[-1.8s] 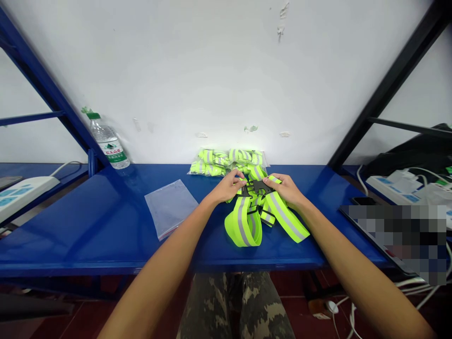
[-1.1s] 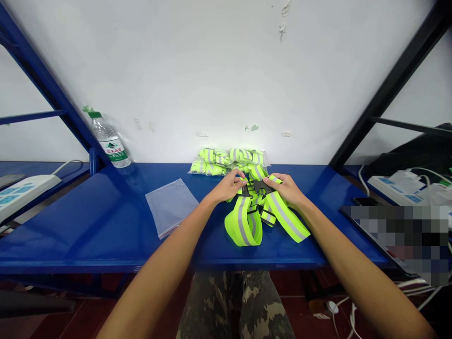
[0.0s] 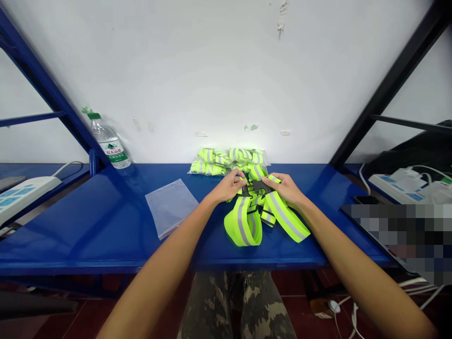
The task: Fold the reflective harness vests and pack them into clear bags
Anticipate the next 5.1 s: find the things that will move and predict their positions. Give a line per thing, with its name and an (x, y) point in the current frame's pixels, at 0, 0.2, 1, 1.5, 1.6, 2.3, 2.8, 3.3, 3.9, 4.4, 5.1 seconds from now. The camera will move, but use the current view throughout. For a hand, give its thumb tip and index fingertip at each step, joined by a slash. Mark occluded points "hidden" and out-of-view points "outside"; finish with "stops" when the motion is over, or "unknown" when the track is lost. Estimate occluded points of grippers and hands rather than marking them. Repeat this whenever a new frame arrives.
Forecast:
neon yellow reflective harness vest: (258, 204) (258, 204) (258, 205) (258, 205) (257, 205) (258, 205) (257, 205) (257, 206) (258, 206) (262, 198) (244, 170)
left hand: (247, 181)/(244, 180) (247, 181)/(244, 180) (249, 182)/(245, 181) (249, 182)/(245, 181) (248, 181)/(246, 181) (249, 181)/(246, 181) (250, 182)/(246, 181) (250, 182)/(246, 181) (251, 181)/(245, 177) (239, 187)/(234, 175) (215, 136)/(211, 139)
right hand: (261, 180)/(263, 184) (261, 179)/(263, 184) (260, 182)/(261, 184) (259, 182)/(262, 184) (259, 182)/(261, 185) (258, 182)/(261, 185) (258, 182)/(261, 185) (257, 182)/(261, 186) (262, 181)/(265, 185) (279, 192)/(293, 185) (283, 174)/(291, 166)

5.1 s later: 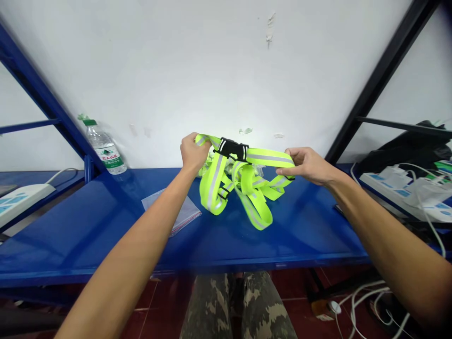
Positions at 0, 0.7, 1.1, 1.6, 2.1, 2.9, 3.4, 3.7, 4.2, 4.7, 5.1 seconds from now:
neon yellow reflective harness vest: (240, 172) (246, 184) (252, 203) (247, 196) (254, 180) (259, 186) (264, 181) (252, 177) (245, 167) (243, 182) (244, 175)
left hand: (211, 140)/(208, 143) (222, 164)/(213, 163) (222, 202)/(221, 188) (214, 183)/(225, 180) unknown
right hand: (276, 175)/(284, 167) (288, 175)/(301, 174) (291, 202)/(290, 196) (285, 182)/(280, 177) (288, 147)/(292, 156) (270, 203)/(265, 179) (277, 165)/(274, 161) (284, 169)/(278, 153) (265, 157)/(272, 141) (253, 176)/(249, 141) (251, 173)/(251, 163)

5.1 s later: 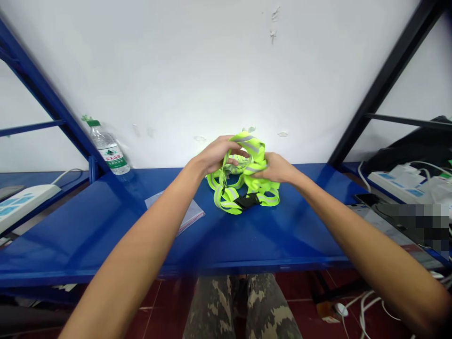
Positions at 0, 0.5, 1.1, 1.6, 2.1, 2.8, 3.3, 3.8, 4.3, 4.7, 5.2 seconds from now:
neon yellow reflective harness vest: (247, 174) (252, 187) (258, 164) (252, 175) (266, 173) (253, 162) (236, 153) (269, 179) (247, 174) (268, 164) (256, 184)
left hand: (242, 150)/(249, 144) (252, 179)/(255, 165) (233, 143)/(231, 148) (219, 145)/(218, 150) (263, 148)/(273, 163) (235, 98)/(241, 79) (210, 81)/(210, 71) (287, 167)/(286, 155) (236, 126)/(237, 123) (229, 156)/(227, 154) (259, 168)/(266, 157)
right hand: (255, 173)/(255, 162) (261, 168)/(262, 158) (283, 140)/(287, 127) (285, 164)/(284, 161) (273, 125)/(277, 123) (291, 160)/(273, 154) (262, 183)/(262, 181) (277, 144)/(285, 135) (269, 181)/(266, 181) (292, 141)/(291, 142) (272, 158)/(273, 155)

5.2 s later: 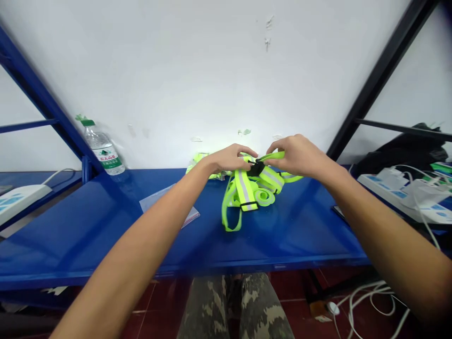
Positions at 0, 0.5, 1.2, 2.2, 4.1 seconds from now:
neon yellow reflective harness vest: (250, 186) (236, 182) (266, 187) (262, 191) (267, 176)
left hand: (253, 171)/(260, 159) (240, 165)/(248, 153) (255, 175)/(246, 162) (254, 165)/(255, 147) (210, 139)/(211, 135)
right hand: (265, 161)/(267, 157) (254, 179)/(261, 171) (267, 157)/(274, 151) (269, 152)/(275, 146) (305, 146)/(306, 148)

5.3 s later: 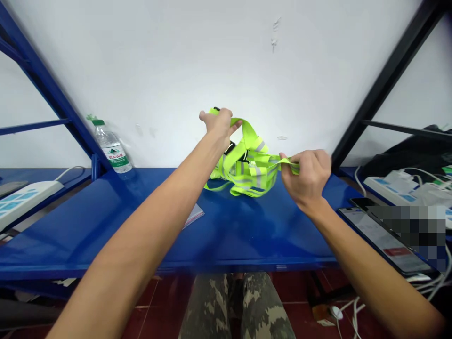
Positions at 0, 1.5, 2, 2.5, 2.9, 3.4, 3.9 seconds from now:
neon yellow reflective harness vest: (246, 165) (234, 177) (240, 179) (252, 182) (266, 186) (260, 182) (264, 191)
left hand: (234, 113)/(211, 104) (228, 109)/(219, 107) (236, 99)/(231, 98) (243, 149)/(233, 143) (270, 169)/(273, 156) (269, 180)/(265, 157) (261, 168)/(261, 163)
right hand: (279, 165)/(281, 172) (263, 210)/(256, 209) (250, 202)/(257, 198) (275, 149)/(277, 146) (271, 168)/(276, 138) (287, 149)/(288, 144) (300, 170)/(296, 172)

